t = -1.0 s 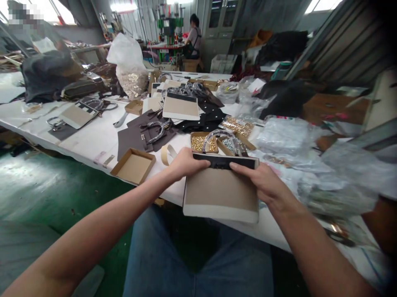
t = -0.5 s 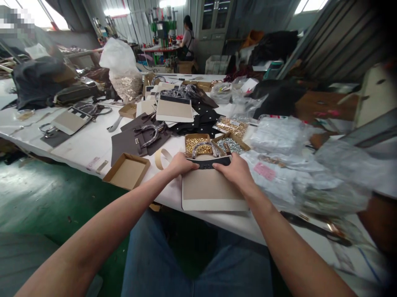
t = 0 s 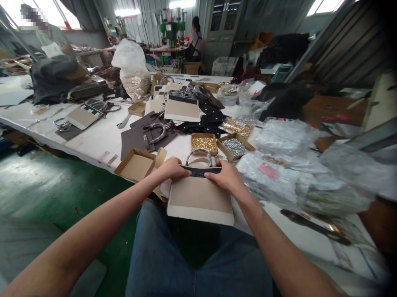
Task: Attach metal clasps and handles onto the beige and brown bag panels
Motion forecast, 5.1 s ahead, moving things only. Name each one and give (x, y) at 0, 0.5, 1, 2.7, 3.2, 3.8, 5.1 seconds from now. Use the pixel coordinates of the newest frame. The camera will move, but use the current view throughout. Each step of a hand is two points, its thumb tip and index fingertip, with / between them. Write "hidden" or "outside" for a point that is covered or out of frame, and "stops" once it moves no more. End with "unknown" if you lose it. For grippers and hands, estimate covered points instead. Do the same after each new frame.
beige bag panel with black strip and handle: (200, 195) (200, 196) (196, 199) (191, 197) (194, 197) (196, 199) (197, 199)
right hand: (208, 173)/(214, 168) (208, 174)/(215, 171) (208, 178)/(214, 171) (361, 201)/(341, 197) (325, 192)/(330, 198) unknown

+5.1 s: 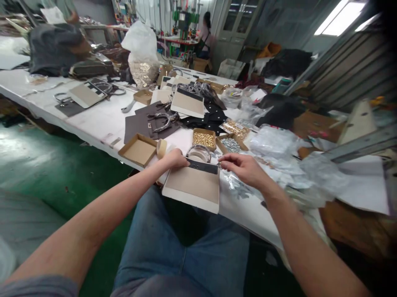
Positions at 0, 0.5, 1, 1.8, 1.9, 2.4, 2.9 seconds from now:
small metal clasp plate: (220, 163) (193, 163) (192, 163) (193, 166) (194, 167) (196, 167) (198, 167)
right hand: (222, 163)/(220, 162) (196, 163)/(192, 163) (195, 163)/(190, 164) (201, 169)/(193, 170) (201, 169)/(193, 171) (202, 168)/(195, 171) (202, 168)/(197, 172)

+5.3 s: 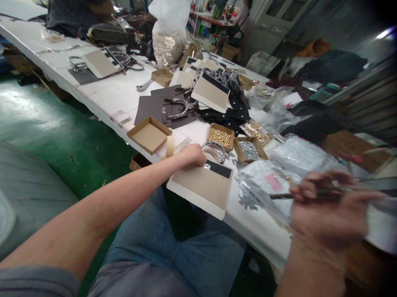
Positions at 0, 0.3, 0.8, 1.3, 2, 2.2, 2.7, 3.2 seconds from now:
long dark metal hand tool: (313, 196) (234, 158) (222, 158) (223, 154) (223, 150) (220, 147) (221, 157) (224, 159)
right hand: (369, 190)/(333, 179) (236, 136)/(233, 157) (219, 137)/(219, 156) unknown

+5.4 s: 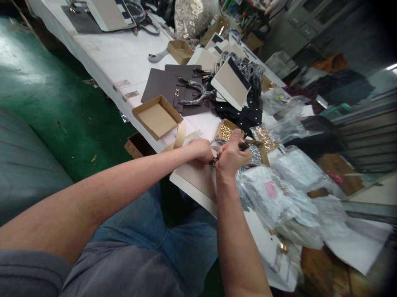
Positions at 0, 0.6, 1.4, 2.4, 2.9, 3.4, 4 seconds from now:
beige bag panel with black strip and handle: (198, 181) (199, 183) (198, 181) (222, 195) (217, 196) (217, 199) (217, 200)
small metal clasp plate: hidden hidden hidden (227, 174) (214, 178) (216, 181) (218, 181)
long dark metal hand tool: (231, 154) (236, 157) (232, 150) (243, 167) (280, 186) (260, 202) (251, 189)
left hand: (208, 166)/(207, 151) (206, 164)/(206, 151) (207, 165)/(206, 151) (237, 176)/(224, 171) (215, 184)/(211, 179) (217, 186)/(214, 182) (219, 184)/(215, 182)
right hand: (238, 131)/(228, 149) (249, 133)/(235, 152) (243, 128)/(233, 149) (236, 170)/(246, 164) (266, 166)/(265, 180) (294, 203)/(257, 210) (259, 177)/(246, 195)

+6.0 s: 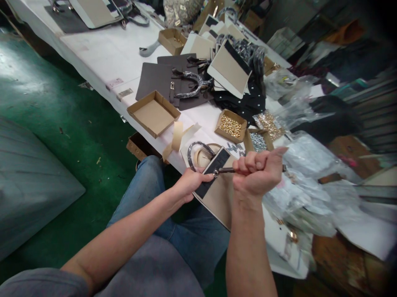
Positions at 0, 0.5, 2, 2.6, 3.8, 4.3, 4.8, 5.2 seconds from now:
long dark metal hand tool: (250, 169) (244, 166) (261, 176) (245, 171) (242, 166) (239, 160) (243, 174) (238, 169)
right hand: (291, 145)/(261, 168) (269, 139)/(249, 165) (314, 159)/(274, 178) (276, 149)/(250, 172) (264, 140)/(247, 165) (258, 136)/(245, 160) (266, 149)/(249, 175) (251, 146)/(237, 172)

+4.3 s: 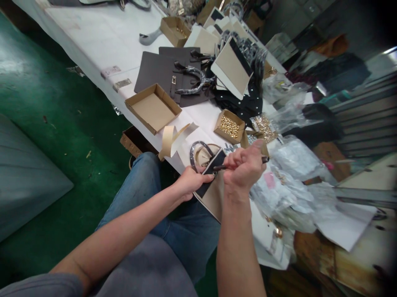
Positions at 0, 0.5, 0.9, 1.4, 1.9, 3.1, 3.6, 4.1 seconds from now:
long dark metal hand tool: (242, 163) (247, 178) (243, 173) (250, 182) (248, 185) (233, 169) (239, 173) (246, 176)
right hand: (264, 140)/(248, 163) (274, 154)/(252, 178) (259, 151)/(240, 175) (300, 177)/(267, 191) (292, 182)/(262, 194) (244, 144)/(229, 167) unknown

